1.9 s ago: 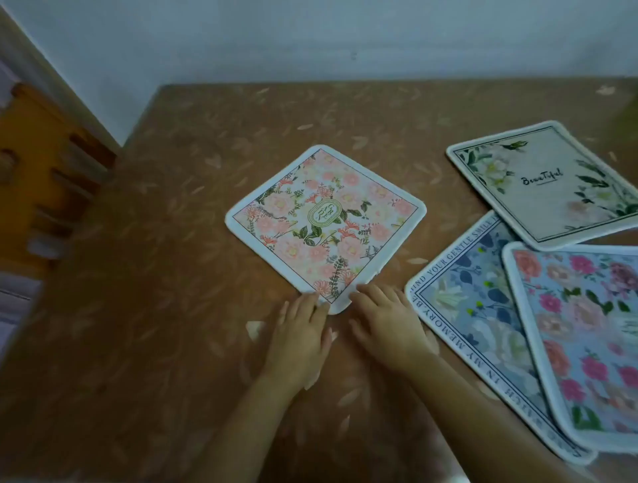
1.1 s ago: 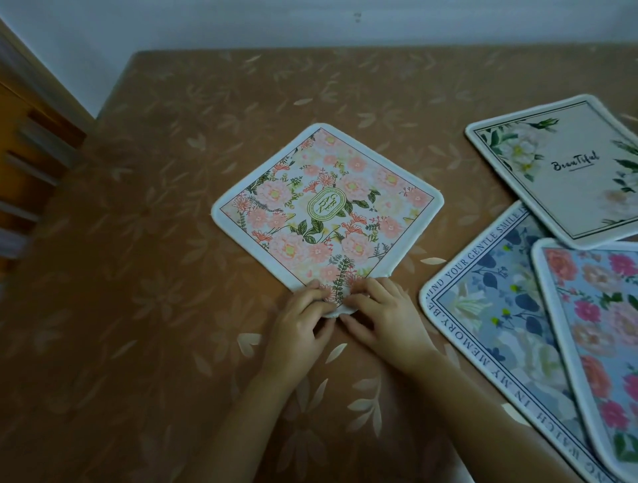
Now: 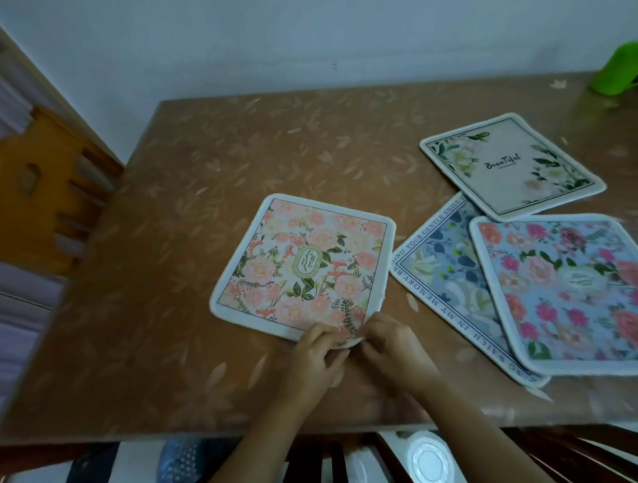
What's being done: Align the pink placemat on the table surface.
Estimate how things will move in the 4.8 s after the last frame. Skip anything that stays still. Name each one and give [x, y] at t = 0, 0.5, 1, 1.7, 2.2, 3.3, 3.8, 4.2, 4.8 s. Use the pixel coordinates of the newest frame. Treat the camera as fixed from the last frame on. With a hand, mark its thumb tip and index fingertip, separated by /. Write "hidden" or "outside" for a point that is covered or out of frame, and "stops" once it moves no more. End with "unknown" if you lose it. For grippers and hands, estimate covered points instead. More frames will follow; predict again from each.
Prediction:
pink floral placemat: [307, 263] [317, 278] [266, 295] [255, 299] [257, 304] [262, 306] stops
left hand: [345, 351]/[344, 343] [305, 363]/[306, 354] [264, 387]/[266, 378] [215, 395]/[208, 390] [221, 401]/[210, 399] [228, 385]/[221, 347] [252, 298]/[247, 265] [252, 260]/[245, 234] [242, 301]/[234, 271]
right hand: [364, 341]/[357, 338] [376, 364]/[372, 357] [325, 383]/[322, 372] [308, 389]/[310, 378] [316, 396]/[316, 387] [279, 389]/[293, 357] [257, 312]/[262, 272] [266, 264]/[276, 234] [276, 315]/[302, 282]

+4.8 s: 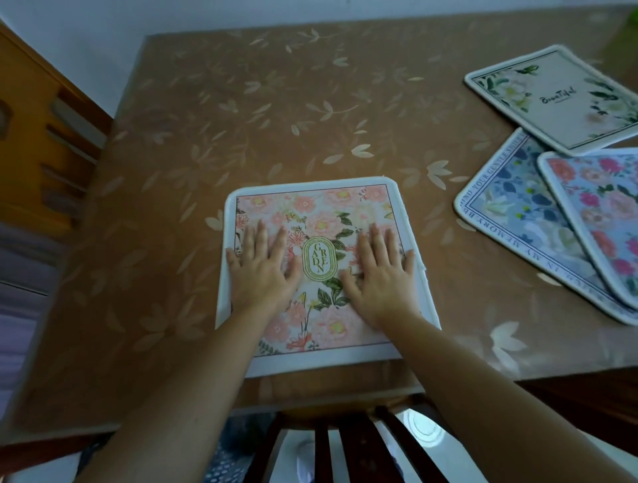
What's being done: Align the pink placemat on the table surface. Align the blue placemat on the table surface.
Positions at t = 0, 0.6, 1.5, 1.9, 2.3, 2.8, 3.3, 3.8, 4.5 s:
left hand: [297, 254]/[282, 221] [309, 349]/[298, 311] [366, 402]/[356, 349] outside/[612, 397] outside outside outside outside outside
right hand: [343, 267]/[365, 229] [340, 344]/[347, 297] [412, 407]/[422, 334] outside outside outside outside outside outside

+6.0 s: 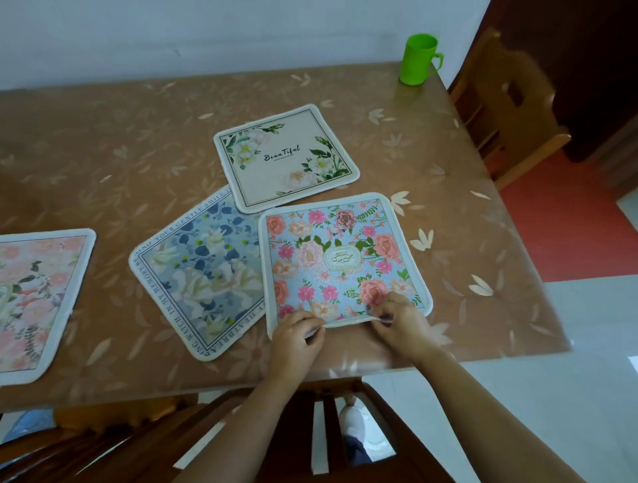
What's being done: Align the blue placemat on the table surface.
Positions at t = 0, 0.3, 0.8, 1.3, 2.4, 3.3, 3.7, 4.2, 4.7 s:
light blue placemat with pink roses: [342, 259] [381, 257] [402, 257] [408, 260] stops
blue placemat with white flowers and lettered border: [214, 267] [214, 267] [214, 267] [214, 267] [232, 260] [223, 254] [198, 269] [159, 341] outside
left hand: [320, 329]/[322, 323] [360, 326]/[363, 321] [387, 326]/[389, 319] [381, 337]/[383, 330] [237, 331]/[228, 321] [214, 314]/[216, 312] [148, 330]/[150, 323] outside/[8, 438] unknown
right hand: [374, 321]/[372, 318] [412, 322]/[413, 320] [438, 325]/[441, 322] [432, 338]/[433, 329] [259, 322]/[254, 298] [245, 301]/[246, 294] [206, 309]/[209, 308] [124, 379]/[123, 378] outside

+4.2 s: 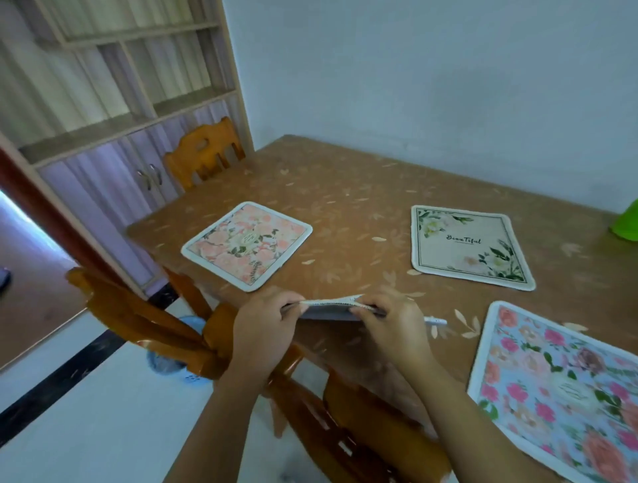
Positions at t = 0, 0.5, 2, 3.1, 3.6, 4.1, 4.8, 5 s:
blue placemat with white flowers and lettered border: [344, 310] [163, 349] outside outside [83, 145] [126, 137] [178, 116] [190, 112]
left hand: [301, 298]/[304, 297] [62, 335]/[74, 332] outside outside [75, 144]/[73, 141] [130, 125]/[130, 123] [195, 99]/[195, 99] [211, 95]/[212, 96]
right hand: [355, 308]/[356, 307] [163, 329]/[157, 330] outside [9, 177]/[5, 174] [92, 142]/[90, 139] [134, 127]/[133, 126] [195, 108]/[193, 106] [213, 106]/[207, 101]

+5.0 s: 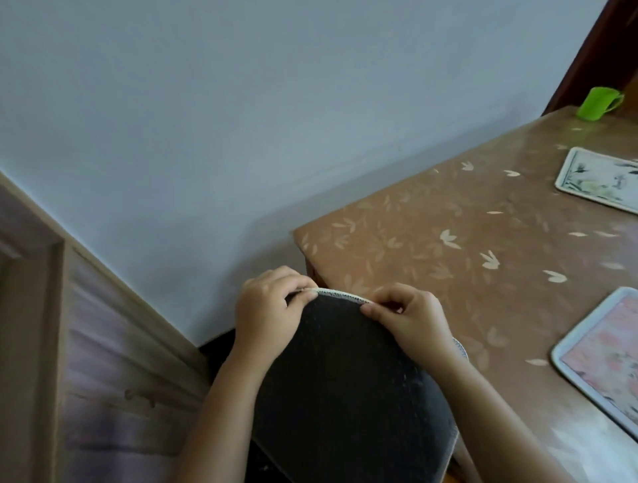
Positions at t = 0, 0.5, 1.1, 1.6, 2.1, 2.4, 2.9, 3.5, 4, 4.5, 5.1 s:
blue placemat with white flowers and lettered border: [354, 388] [405, 281] [488, 237] [462, 272] [458, 274] [456, 279] [453, 280] [452, 282] [442, 262] [405, 228] [470, 178]
left hand: [313, 290]/[313, 290] [398, 195]/[401, 193] [437, 245]/[439, 240] [408, 292]/[408, 291] [412, 306]/[413, 302] [390, 301]/[395, 299] [402, 312]/[404, 306] [412, 299]/[414, 297] [412, 267]/[413, 263] [403, 216]/[401, 210] [469, 165]/[471, 163]
right hand: [361, 307]/[369, 310] [435, 216]/[443, 214] [474, 260]/[477, 260] [431, 318]/[435, 315] [425, 315]/[425, 312] [433, 329]/[432, 324] [413, 324]/[412, 321] [419, 315]/[425, 313] [437, 295]/[439, 291] [428, 235]/[430, 233] [512, 185]/[516, 182]

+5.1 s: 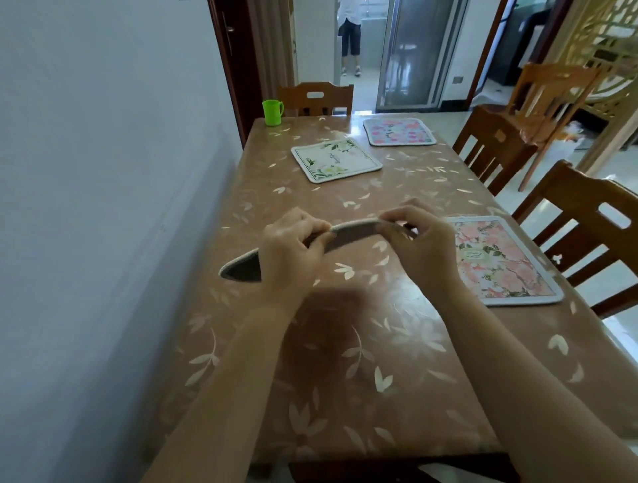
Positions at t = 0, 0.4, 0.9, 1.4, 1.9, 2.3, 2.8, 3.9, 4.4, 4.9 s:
blue placemat with white flowers and lettered border: [334, 240] [335, 321] [335, 322] [337, 327] [343, 343] stops
left hand: [328, 230]/[326, 227] [343, 386]/[340, 385] [326, 394]/[322, 389] [328, 398]/[320, 398] [332, 424]/[324, 422] [319, 425]/[314, 422] [317, 426]/[313, 425] [331, 330]/[326, 300] [323, 328]/[307, 301] [340, 382]/[318, 348]
right hand: [378, 226]/[380, 222] [378, 385]/[377, 384] [382, 390]/[382, 386] [388, 398]/[385, 397] [399, 417]/[394, 418] [406, 418]/[409, 418] [405, 419]/[408, 419] [344, 339]/[340, 305] [363, 321]/[371, 294] [370, 377]/[376, 340]

